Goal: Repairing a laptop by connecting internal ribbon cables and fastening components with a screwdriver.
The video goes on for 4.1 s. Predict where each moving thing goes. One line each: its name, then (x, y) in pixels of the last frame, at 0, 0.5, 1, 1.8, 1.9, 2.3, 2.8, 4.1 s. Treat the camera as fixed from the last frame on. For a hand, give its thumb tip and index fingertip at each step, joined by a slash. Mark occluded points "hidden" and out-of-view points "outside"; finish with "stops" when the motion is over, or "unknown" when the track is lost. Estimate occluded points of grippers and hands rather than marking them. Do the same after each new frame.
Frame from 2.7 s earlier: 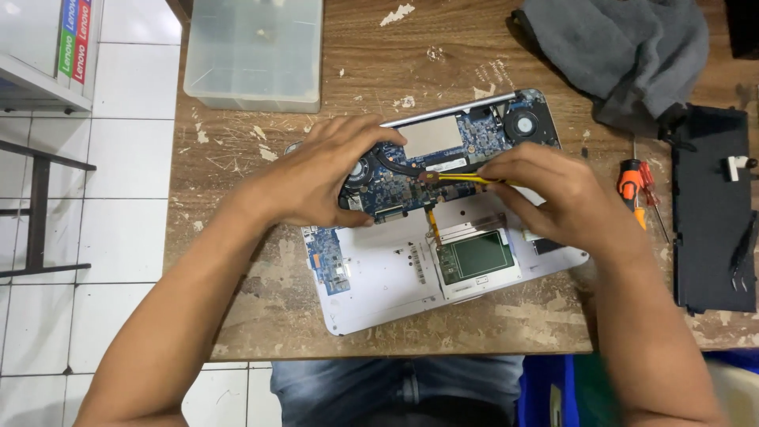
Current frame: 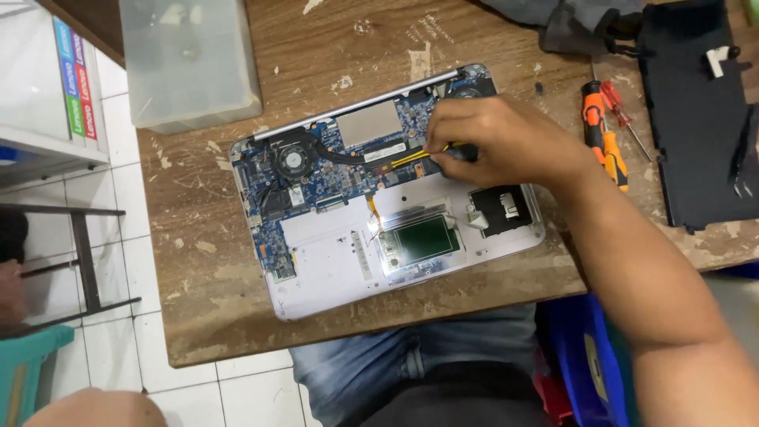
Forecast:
small yellow-handled brush: (417, 155) (414, 149) (413, 145) (414, 149) (404, 153) (400, 152) (437, 138) (421, 130)
right hand: (434, 158)/(439, 155) (433, 148)/(434, 147) (424, 141)/(446, 143) (421, 145)/(440, 148) (410, 150)/(429, 157) (408, 147)/(426, 155) (439, 135)/(460, 132) (430, 128)/(449, 126)

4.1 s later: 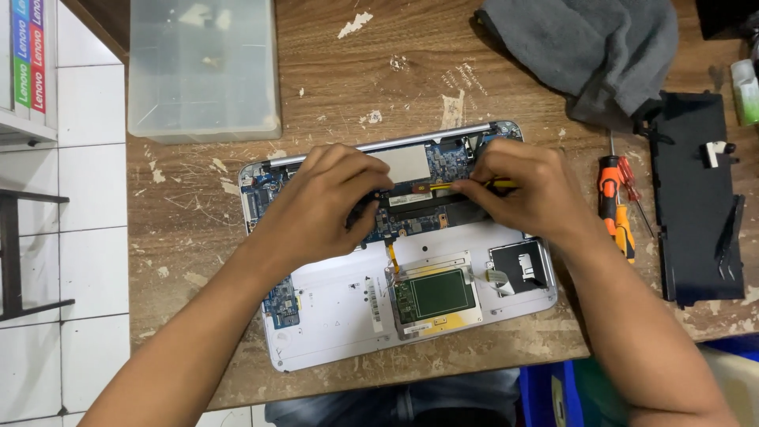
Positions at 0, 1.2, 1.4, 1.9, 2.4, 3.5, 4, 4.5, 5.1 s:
small yellow-handled brush: (451, 186) (441, 184) (451, 192) (452, 204) (441, 207) (456, 199) (430, 207) (424, 210) (427, 216)
left hand: (371, 204)/(387, 189) (371, 203)/(379, 204) (376, 203)/(382, 196) (385, 220)/(385, 200) (383, 232)/(383, 199) (376, 225)/(385, 192) (377, 223)/(383, 193) (379, 231)/(383, 194) (388, 222)/(383, 194)
right hand: (460, 185)/(482, 189) (451, 179)/(476, 190) (459, 183)/(486, 190) (461, 199)/(488, 201) (449, 202)/(479, 208) (463, 197)/(493, 193) (434, 206)/(461, 207) (425, 208)/(454, 212) (427, 216)/(462, 216)

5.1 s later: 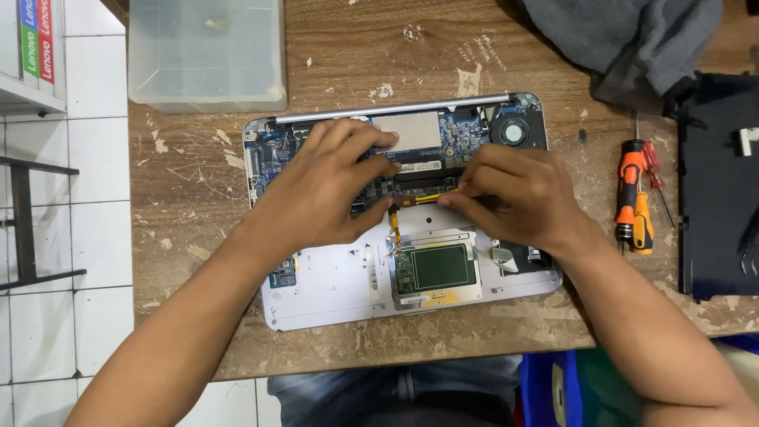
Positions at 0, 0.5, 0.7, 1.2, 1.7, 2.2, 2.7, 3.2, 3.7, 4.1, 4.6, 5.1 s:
small yellow-handled brush: (436, 197) (421, 206) (423, 201) (450, 178) (446, 191) (438, 200) (429, 188) (432, 192) (419, 207) (429, 207) (438, 204) (436, 221)
left hand: (395, 202)/(392, 172) (375, 183)/(392, 171) (372, 181)/(393, 170) (405, 206)/(394, 173) (407, 199)/(395, 172) (395, 183)/(392, 175) (393, 178)/(390, 178) (389, 174)/(391, 179) (389, 172)/(395, 177) (387, 168)/(395, 176) (389, 182)/(394, 177) (375, 224)/(401, 180)
right hand: (437, 197)/(473, 198) (419, 208)/(453, 205) (421, 205)/(461, 204) (459, 175)/(490, 179) (450, 188)/(483, 187) (442, 198)/(476, 197) (437, 185)/(463, 193) (442, 185)/(473, 194) (431, 200)/(461, 208) (440, 204)/(470, 205) (451, 201)/(476, 201) (445, 216)/(475, 218)

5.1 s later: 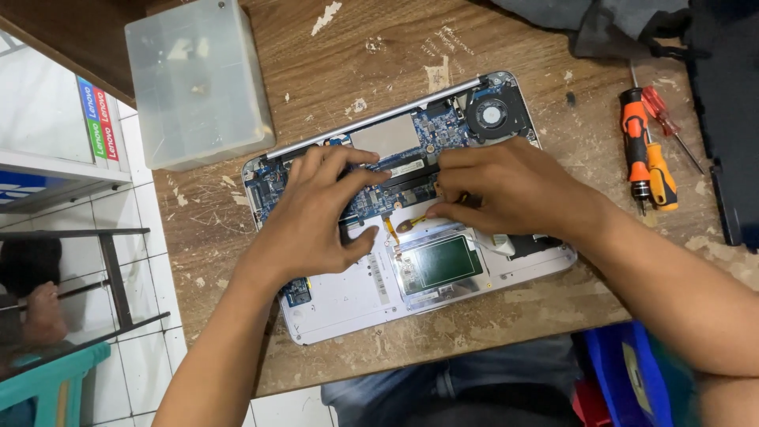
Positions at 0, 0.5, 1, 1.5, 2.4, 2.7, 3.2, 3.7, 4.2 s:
small yellow-handled brush: (426, 218) (440, 219) (415, 229) (430, 227) (432, 233) (412, 234) (406, 238) (417, 241) (418, 224)
left hand: (368, 232)/(384, 186) (388, 242)/(386, 185) (388, 285)/(389, 188) (382, 246)/(387, 190) (372, 230)/(391, 235) (357, 230)/(378, 229) (353, 229)/(375, 222) (354, 234)/(372, 223) (363, 239)/(373, 224)
right hand: (435, 211)/(463, 208) (448, 216)/(472, 208) (428, 220)/(453, 218) (437, 219)/(462, 215) (441, 228)/(465, 218) (422, 227)/(444, 223) (416, 229)/(440, 226) (422, 237)/(446, 230) (428, 231)/(451, 217)

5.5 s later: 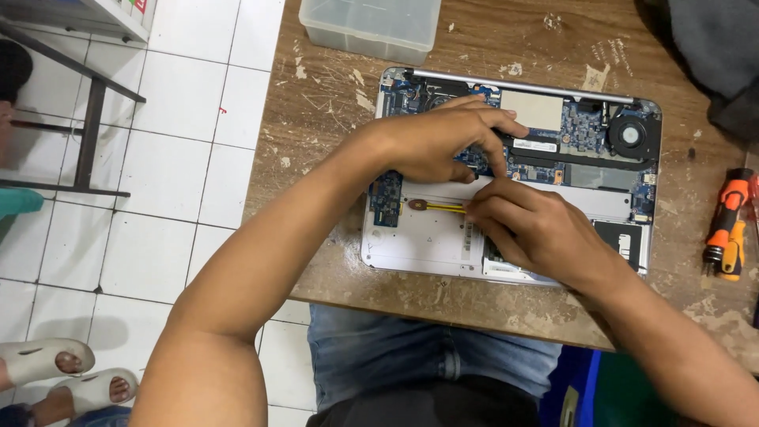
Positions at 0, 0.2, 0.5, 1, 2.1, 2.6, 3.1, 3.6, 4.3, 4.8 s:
small yellow-handled brush: (448, 208) (445, 217) (450, 209) (435, 215) (441, 200) (457, 208) (457, 211) (489, 201) (569, 191) (563, 161)
left hand: (467, 179)/(499, 182) (466, 180)/(498, 184) (475, 170)/(505, 182) (488, 158)/(513, 166) (487, 159)/(516, 161) (487, 159)/(516, 160) (488, 161)/(515, 162) (489, 160)/(516, 162) (498, 183)/(506, 176) (499, 177)/(542, 136)
right hand: (474, 218)/(475, 222) (472, 226)/(469, 232) (474, 220)/(485, 215) (453, 219)/(467, 224) (458, 203)/(473, 214) (475, 208)/(488, 218) (473, 213)/(489, 223) (508, 201)/(523, 212) (592, 189)/(608, 196) (570, 171)/(587, 169)

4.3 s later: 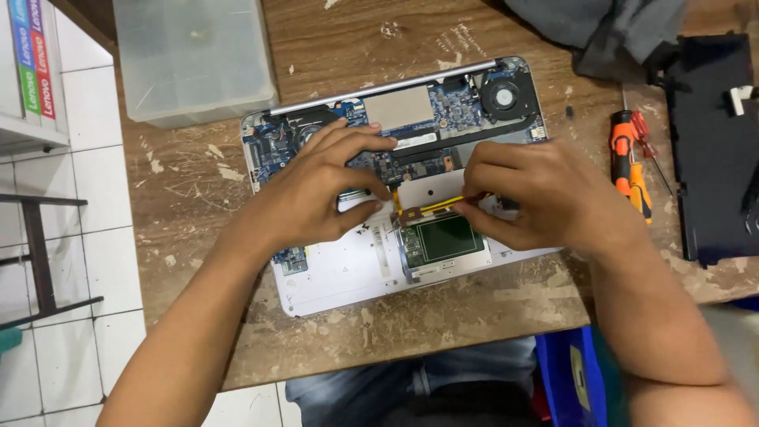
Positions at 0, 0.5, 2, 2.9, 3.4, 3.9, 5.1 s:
small yellow-handled brush: (442, 205) (434, 173) (444, 168) (432, 170) (449, 153) (446, 167) (444, 163)
opened silver laptop: (406, 187) (406, 187) (406, 187) (406, 187) (412, 215) (413, 232) (414, 230)
left hand: (380, 214)/(387, 204) (380, 207)/(402, 157) (404, 204)/(393, 125) (402, 201)/(394, 129) (401, 220)/(397, 135) (404, 246)/(403, 146) (403, 238)/(414, 163)
right hand: (463, 196)/(478, 199) (442, 181)/(460, 172) (449, 166)/(477, 166) (432, 169)/(467, 168) (451, 154)/(489, 153) (447, 167)/(475, 163) (445, 160)/(474, 155)

